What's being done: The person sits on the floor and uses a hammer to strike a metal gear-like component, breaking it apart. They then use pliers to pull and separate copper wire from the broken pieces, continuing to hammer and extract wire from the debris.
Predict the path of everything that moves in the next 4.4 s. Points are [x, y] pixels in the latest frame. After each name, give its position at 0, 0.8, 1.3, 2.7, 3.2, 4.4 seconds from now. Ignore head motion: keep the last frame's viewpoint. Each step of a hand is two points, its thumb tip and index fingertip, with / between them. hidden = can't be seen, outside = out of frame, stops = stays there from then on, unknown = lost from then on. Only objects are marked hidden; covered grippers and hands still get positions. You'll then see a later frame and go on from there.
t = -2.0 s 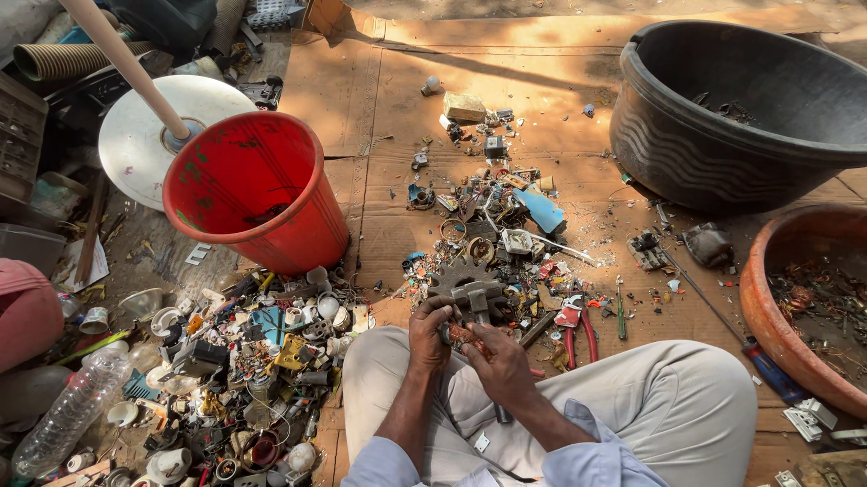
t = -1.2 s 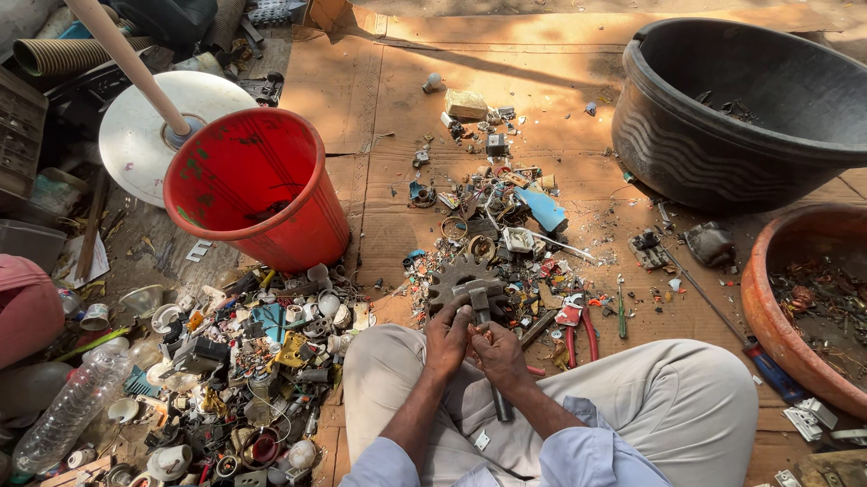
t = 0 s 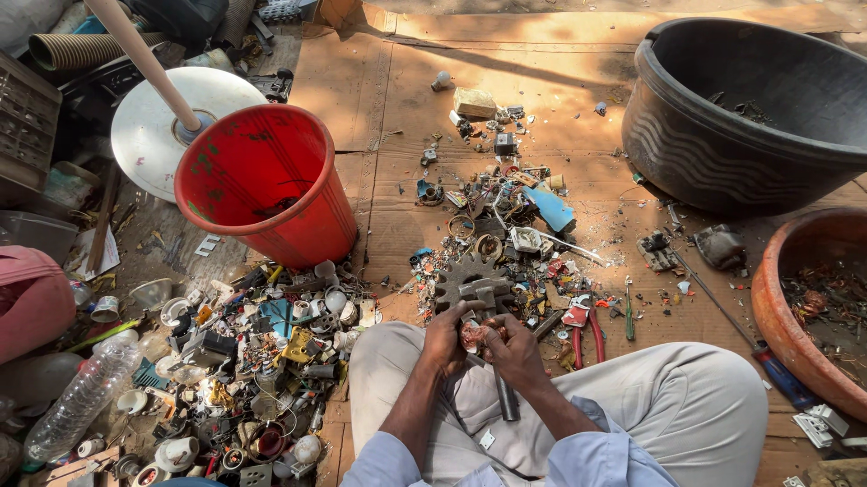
small motor part with copper wire coil: [473, 334] [479, 325] [456, 331] [449, 329] [453, 325] [452, 335]
cutting pliers with red and black handles: [540, 369] [540, 369] [540, 369] hidden [612, 287] [480, 338]
left hand: [461, 301]/[482, 303] [464, 302]/[466, 287] [415, 297]/[425, 295] [417, 287]/[446, 285] [432, 285]/[451, 282] [412, 289]/[436, 296]
right hand: [487, 328]/[487, 324] [481, 332]/[486, 325] [439, 371]/[447, 335] [511, 363]/[523, 357] [622, 328]/[620, 333] [499, 382]/[488, 338]

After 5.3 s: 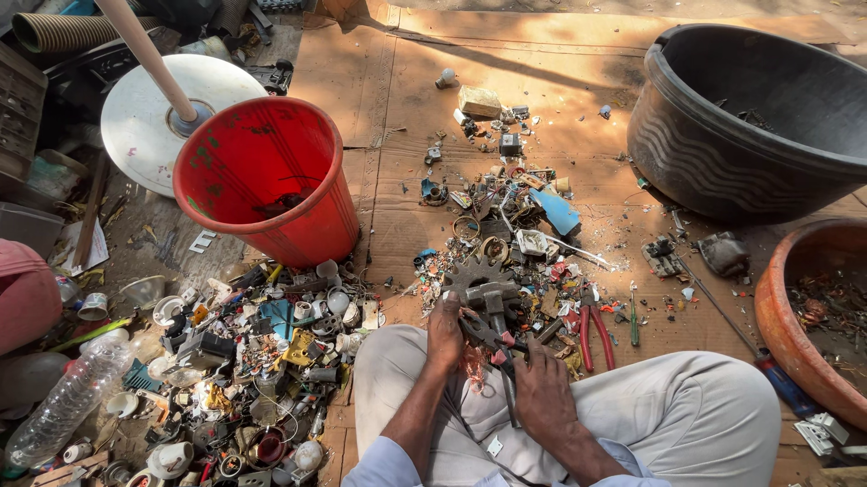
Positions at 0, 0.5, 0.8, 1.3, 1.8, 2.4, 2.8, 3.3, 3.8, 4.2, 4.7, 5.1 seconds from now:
small motor part with copper wire coil: [470, 349] [473, 353] [473, 349] [471, 356] [472, 345] [469, 342] [470, 337] [469, 334] [474, 337] [457, 342] [468, 331] [467, 337]
cutting pliers with red and black handles: [500, 349] [498, 356] [500, 344] [504, 353] [509, 353] [501, 375] [503, 378] [506, 380] [509, 379] [511, 384] [514, 355] [506, 343]
left hand: [451, 293]/[464, 304] [453, 292]/[474, 313] [441, 294]/[461, 300] [454, 296]/[472, 311] [451, 291]/[472, 299] [462, 295]/[480, 310] [472, 311]/[484, 319] [465, 305]/[479, 312] [480, 309]/[484, 322] [418, 288]/[436, 292] [442, 286]/[463, 293] [446, 283]/[467, 296]
right hand: [525, 378]/[520, 354] [525, 394]/[515, 373] [523, 379]/[512, 344] [523, 385]/[519, 365] [527, 403]/[506, 376] [532, 429]/[502, 409] [538, 422]/[505, 405] [539, 431]/[508, 409] [545, 430]/[522, 415] [534, 433]/[529, 425] [537, 407]/[520, 369] [526, 380]/[520, 342]

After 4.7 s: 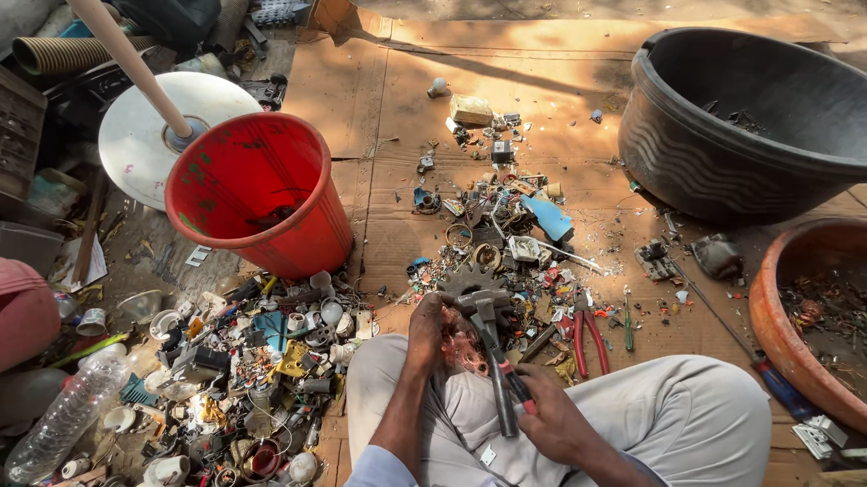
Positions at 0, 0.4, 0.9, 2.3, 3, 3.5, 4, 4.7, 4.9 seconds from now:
small motor part with copper wire coil: [458, 342] [457, 348] [463, 363] [448, 369] [456, 344] [458, 340] [460, 340] [474, 362] [477, 362]
cutting pliers with red and black handles: [504, 367] [495, 354] [500, 356] [493, 389] [504, 390] [520, 381] [524, 322] [534, 315] [534, 315]
left hand: [431, 298]/[453, 305] [434, 295]/[457, 308] [455, 295]/[470, 320] [445, 301]/[461, 332] [437, 292]/[448, 307] [444, 305]/[444, 300] [420, 295]/[454, 297] [468, 311]/[476, 319] [468, 314]/[474, 318]
right hand: [527, 419]/[510, 380] [516, 391]/[509, 353] [529, 386]/[520, 359] [524, 447]/[512, 435] [532, 449]/[510, 435] [560, 431]/[531, 412] [507, 324]/[525, 296] [477, 343]/[480, 331] [484, 339]/[484, 339]

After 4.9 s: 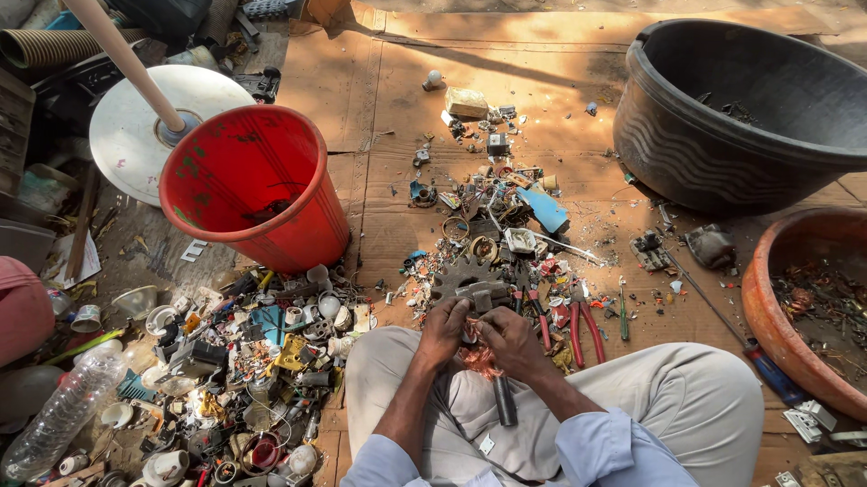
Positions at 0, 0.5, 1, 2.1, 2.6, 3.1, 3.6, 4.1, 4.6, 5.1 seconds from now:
small motor part with copper wire coil: [474, 349] [479, 351] [476, 351] [472, 346] [471, 347] [474, 350] [472, 343] [470, 337] [462, 325] [452, 309]
left hand: [465, 301]/[471, 305] [475, 308]/[488, 314] [463, 311]/[472, 302] [467, 300]/[470, 308] [449, 289]/[469, 321] [462, 300]/[461, 336] [439, 290]/[467, 326] [443, 291]/[464, 309] [447, 305]/[444, 287] [439, 285]/[427, 268]
right hand: [481, 326]/[481, 326] [478, 321]/[485, 320] [476, 332]/[475, 323] [480, 329]/[479, 309] [477, 335]/[475, 329] [480, 334]/[477, 331] [486, 323]/[479, 322] [480, 332]/[484, 309] [505, 304]/[509, 285] [492, 324]/[500, 331]

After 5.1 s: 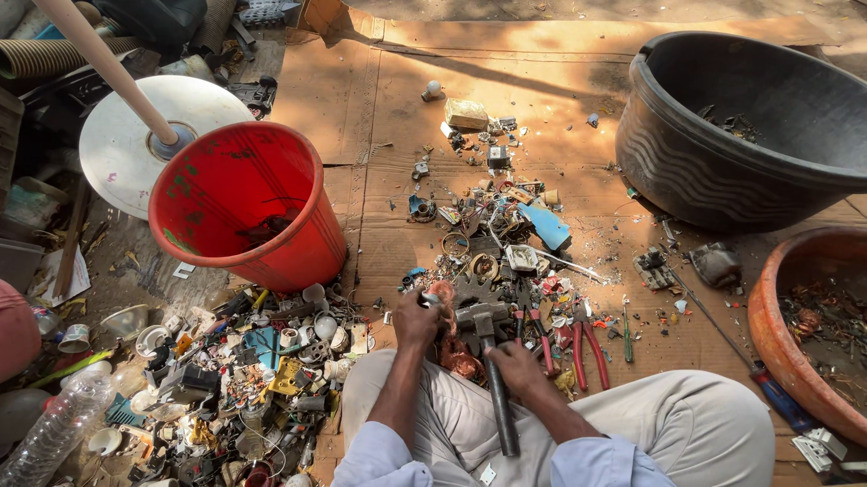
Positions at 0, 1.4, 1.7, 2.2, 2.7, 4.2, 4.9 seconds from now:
small motor part with copper wire coil: [450, 331] [451, 335] [452, 333] [449, 336] [445, 333] [471, 351] [471, 354]
steel hammer with dark handle: [490, 360] [454, 288] [464, 287] [465, 298] [523, 319] [538, 327] [538, 327]
left hand: [436, 307]/[424, 289] [456, 308]/[450, 286] [455, 311]/[448, 289] [450, 314]/[445, 289] [443, 316]/[428, 281] [435, 324]/[448, 327] [445, 325]/[458, 323]
right hand: [491, 348]/[499, 354] [473, 333]/[485, 310] [479, 327]/[492, 308] [473, 337]/[486, 312] [517, 318]/[518, 329] [559, 305]/[550, 309] [492, 331]/[486, 336]

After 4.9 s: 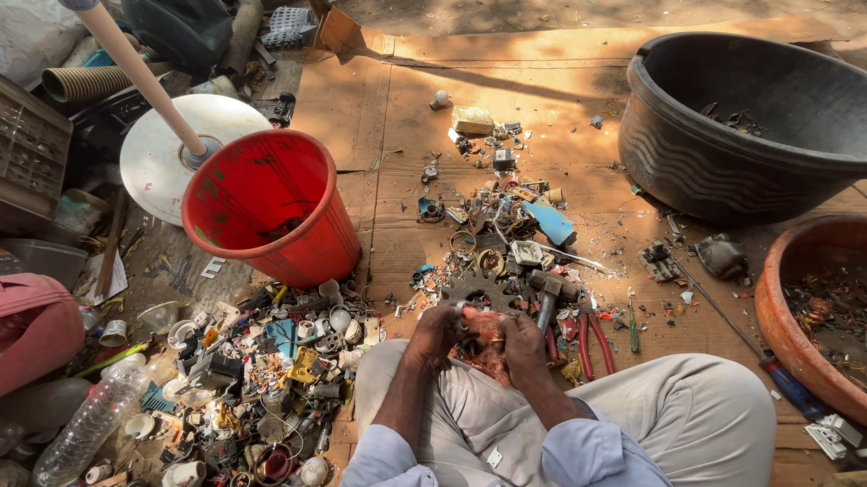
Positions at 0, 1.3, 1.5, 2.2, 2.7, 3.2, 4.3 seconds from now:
small motor part with copper wire coil: [482, 337] [483, 340] [480, 345] [464, 346] [476, 347] [477, 342] [481, 353]
left hand: [456, 310]/[469, 307] [472, 308]/[477, 337] [476, 304]/[476, 328] [460, 302]/[468, 321] [459, 298]/[467, 313] [472, 310]/[479, 327] [462, 297]/[468, 317]
right hand: [502, 316]/[496, 321] [478, 330]/[475, 329] [477, 330]/[472, 330] [460, 353]/[465, 348] [476, 338]/[468, 336] [489, 318]/[484, 325] [482, 331]/[489, 318]

